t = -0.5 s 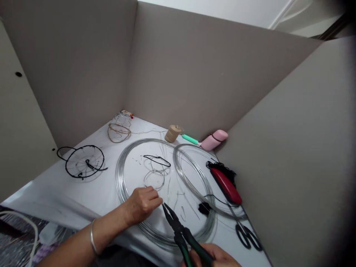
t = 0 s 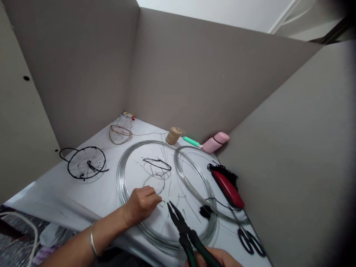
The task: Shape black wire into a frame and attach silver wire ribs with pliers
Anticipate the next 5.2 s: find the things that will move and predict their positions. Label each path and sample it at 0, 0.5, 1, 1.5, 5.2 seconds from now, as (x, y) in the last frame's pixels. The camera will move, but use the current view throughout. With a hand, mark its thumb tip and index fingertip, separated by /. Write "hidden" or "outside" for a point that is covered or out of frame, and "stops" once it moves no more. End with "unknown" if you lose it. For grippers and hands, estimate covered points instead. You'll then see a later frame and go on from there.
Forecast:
left hand: (159, 198)/(160, 202) (162, 197)/(162, 201) (161, 198)/(162, 202) (162, 199)/(160, 201) (161, 192)/(169, 193)

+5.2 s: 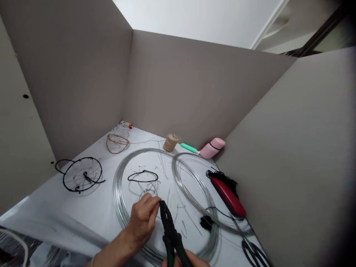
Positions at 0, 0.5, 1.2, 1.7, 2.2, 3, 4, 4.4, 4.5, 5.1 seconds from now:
green-handled black pliers: hidden hidden (184, 210) (180, 208) (183, 210) (183, 210) (193, 215) (198, 217) stops
black wire frame with silver ribs: (144, 182) (143, 181) (149, 187) (150, 186) (150, 184) (164, 184) (161, 179) (156, 191) (155, 190) (152, 174)
left hand: (156, 202)/(164, 203) (157, 204)/(165, 202) (156, 196)/(154, 198) (152, 198)/(151, 199) (148, 198)/(152, 192) (164, 204)/(171, 202) (161, 182)/(160, 185) (152, 211)/(164, 214) (149, 211)/(160, 213) (143, 185)/(150, 184)

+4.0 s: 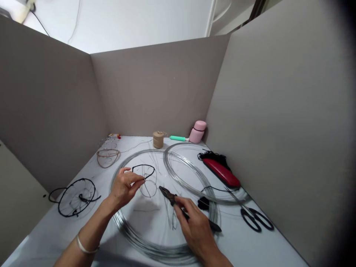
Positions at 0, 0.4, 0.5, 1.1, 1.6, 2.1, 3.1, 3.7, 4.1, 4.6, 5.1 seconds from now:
black wire frame with silver ribs: (144, 177) (141, 189) (140, 189) (138, 175) (140, 170) (142, 176) (145, 171) (147, 173) (145, 169) (149, 169) (146, 169)
left hand: (144, 180)/(145, 183) (140, 210)/(151, 208) (138, 211)/(148, 209) (132, 189)/(137, 185) (133, 182)/(137, 181) (133, 191)/(138, 189) (140, 185)/(143, 184) (151, 188)/(154, 187) (150, 182)/(152, 182) (156, 181)/(157, 183) (151, 178)/(155, 180)
right hand: (177, 206)/(172, 201) (171, 213)/(168, 210) (168, 212)/(165, 209) (152, 187)/(149, 182) (147, 172)/(145, 176) (152, 183)/(150, 188) (156, 185)/(152, 176) (164, 182)/(158, 179) (157, 190)/(151, 186) (156, 186)/(151, 189) (155, 185)/(150, 189)

